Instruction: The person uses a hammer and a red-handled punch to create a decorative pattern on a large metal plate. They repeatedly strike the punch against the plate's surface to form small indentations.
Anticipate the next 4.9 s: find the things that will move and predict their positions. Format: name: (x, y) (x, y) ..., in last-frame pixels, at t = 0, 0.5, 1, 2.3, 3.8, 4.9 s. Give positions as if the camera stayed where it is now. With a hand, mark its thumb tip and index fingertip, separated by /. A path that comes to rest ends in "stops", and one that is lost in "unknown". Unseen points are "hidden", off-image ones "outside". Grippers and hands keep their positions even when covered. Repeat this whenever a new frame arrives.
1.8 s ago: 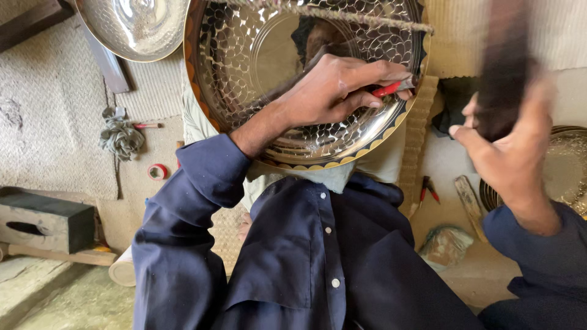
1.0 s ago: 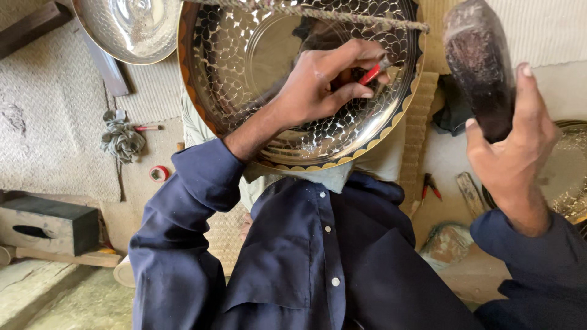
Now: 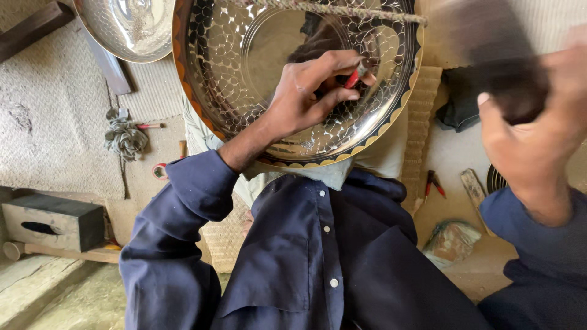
red-handled punch: (354, 77) (355, 80) (344, 53) (345, 61) (349, 61) (91, 117)
dark wooden bar mallet: (495, 55) (412, 64) (448, 58) (391, 36) (462, 34) (411, 168)
left hand: (354, 95)/(360, 57) (356, 95)/(361, 65) (353, 71)/(344, 33) (355, 73)/(345, 45) (355, 76)/(349, 38) (115, 115)/(59, 97)
right hand: (483, 104)/(508, 64) (484, 91)/(446, 46) (451, 103)/(497, 54) (486, 59)/outside (482, 74)/(463, 7) (414, 190)/(408, 162)

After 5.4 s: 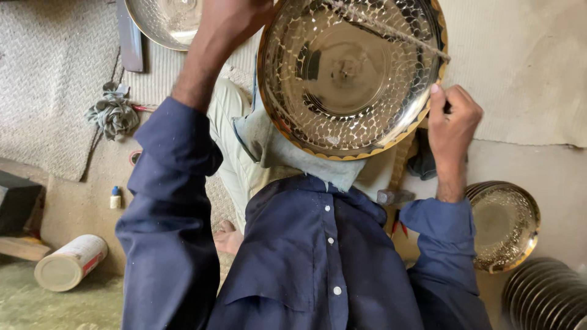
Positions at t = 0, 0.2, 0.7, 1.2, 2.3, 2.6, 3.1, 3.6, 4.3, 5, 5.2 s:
large patterned metal plate: (352, 62) (345, 59) (350, 50) (359, 48) (381, 15) outside stops
red-handled punch: hidden hidden hidden outside hidden hidden outside (355, 71) (356, 80) stops
dark wooden bar mallet: (394, 196) (394, 196) (394, 196) (394, 196) (394, 196) (394, 196) (398, 178) (437, 172) (442, 148) (362, 148) (382, 144)
right hand: (436, 85)/(442, 108) (427, 89)/(427, 112) (415, 109)/(411, 120) (465, 32)/(463, 42) (447, 62)/(452, 80) (438, 70)/(443, 86) (428, 138)/(428, 125) (429, 152)/(445, 136) (440, 144)/(467, 114) (405, 152)/(424, 115) (416, 152)/(441, 117)

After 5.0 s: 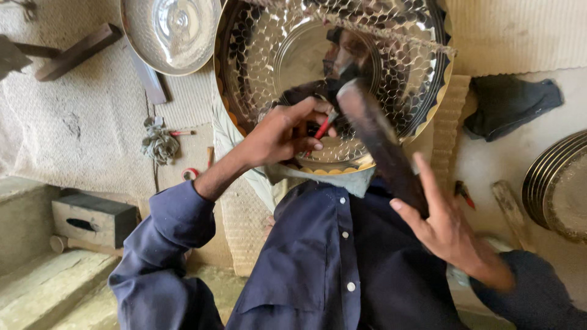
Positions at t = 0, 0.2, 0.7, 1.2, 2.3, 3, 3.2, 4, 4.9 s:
dark wooden bar mallet: (385, 148) (410, 140) (416, 140) (408, 143) (434, 147) (410, 148) (427, 150) (436, 151) (434, 116)
left hand: (316, 144)/(335, 112) (321, 146)/(335, 113) (323, 147)/(339, 115) (324, 149)/(341, 116) (320, 147)/(344, 122) (320, 147)/(344, 126) (317, 146)/(346, 123) (325, 143)/(337, 108) (330, 144)/(336, 106)
right hand: (398, 201)/(420, 155) (414, 198)/(446, 151) (402, 192)/(423, 143) (402, 194)/(426, 147) (405, 200)/(422, 158) (405, 207)/(428, 165) (405, 209)/(426, 163) (411, 210)/(446, 160) (422, 187)/(439, 147)

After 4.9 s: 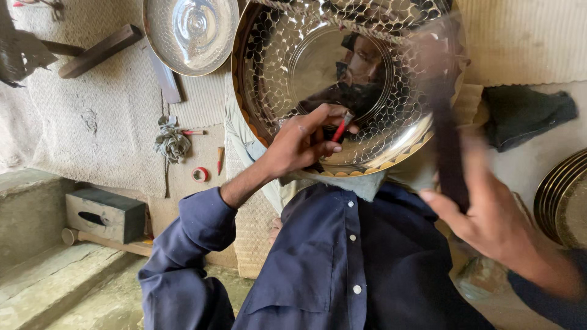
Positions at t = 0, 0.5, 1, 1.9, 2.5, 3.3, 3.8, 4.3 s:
dark wooden bar mallet: (444, 124) (434, 118) (405, 121) (440, 122) (390, 146) (436, 139) (449, 131) (456, 130)
right hand: (429, 194)/(447, 155) (428, 183)/(455, 118) (424, 181)/(450, 122) (422, 186)/(440, 129) (416, 193)/(430, 137) (421, 190)/(446, 134) (418, 187)/(436, 137) (423, 187)/(442, 140)

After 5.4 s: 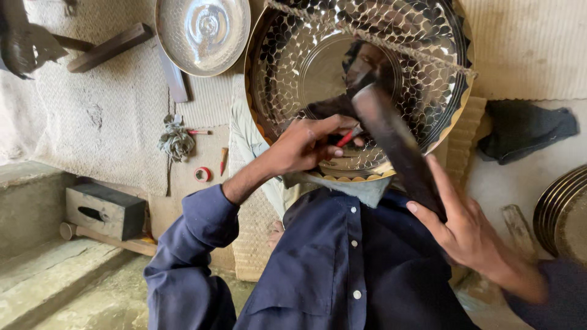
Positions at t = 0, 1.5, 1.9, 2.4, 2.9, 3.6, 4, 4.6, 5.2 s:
red-handled punch: (348, 138) (346, 145) (308, 110) (324, 129) (338, 136) (340, 133) stops
dark wooden bar mallet: (400, 154) (428, 158) (513, 158) (500, 139) (494, 114) (481, 105) (419, 104) (412, 103) (418, 105)
left hand: (341, 153)/(359, 124) (335, 154)/(358, 130) (313, 120)/(307, 91) (336, 143)/(324, 114) (342, 148)/(336, 122) (345, 148)/(340, 120) (345, 149)/(341, 117) (346, 150)/(341, 124) (348, 145)/(345, 118)
right hand: (414, 207)/(432, 157) (421, 201)/(446, 156) (444, 206)/(488, 171) (431, 180)/(466, 159) (445, 174)/(487, 143) (452, 153)/(518, 89) (466, 152)/(440, 101) (465, 146)/(448, 90) (465, 150)/(456, 93)

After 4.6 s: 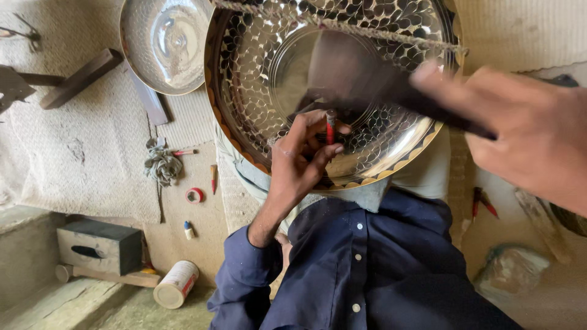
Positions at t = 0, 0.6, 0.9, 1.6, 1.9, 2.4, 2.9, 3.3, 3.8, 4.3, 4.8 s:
red-handled punch: (330, 129) (330, 128) (332, 127) (333, 129) (333, 134) (335, 130) (337, 128) (338, 132) (338, 133) (335, 128) (316, 120)
dark wooden bar mallet: (399, 84) (407, 85) (489, 54) (422, 77) (405, 114) (415, 96) (449, 66) (411, 109) (414, 105) (443, 76) (506, 129)
left hand: (336, 147)/(326, 120) (338, 142)/(329, 113) (338, 141)/(330, 113) (338, 145)/(332, 114) (338, 145)/(335, 115) (338, 145)/(337, 113) (338, 145)/(337, 113) (338, 146)/(338, 118) (340, 147)/(338, 119) (337, 145)/(335, 114) (324, 138)/(315, 102)
right hand: (468, 123)/(437, 63) (468, 128)/(447, 65) (459, 127)/(454, 39) (469, 138)/(439, 73) (470, 144)/(441, 86) (469, 143)/(446, 80) (467, 139)/(451, 69) (472, 137)/(437, 87) (476, 140)/(443, 89) (465, 139)/(464, 69) (444, 152)/(482, 121)

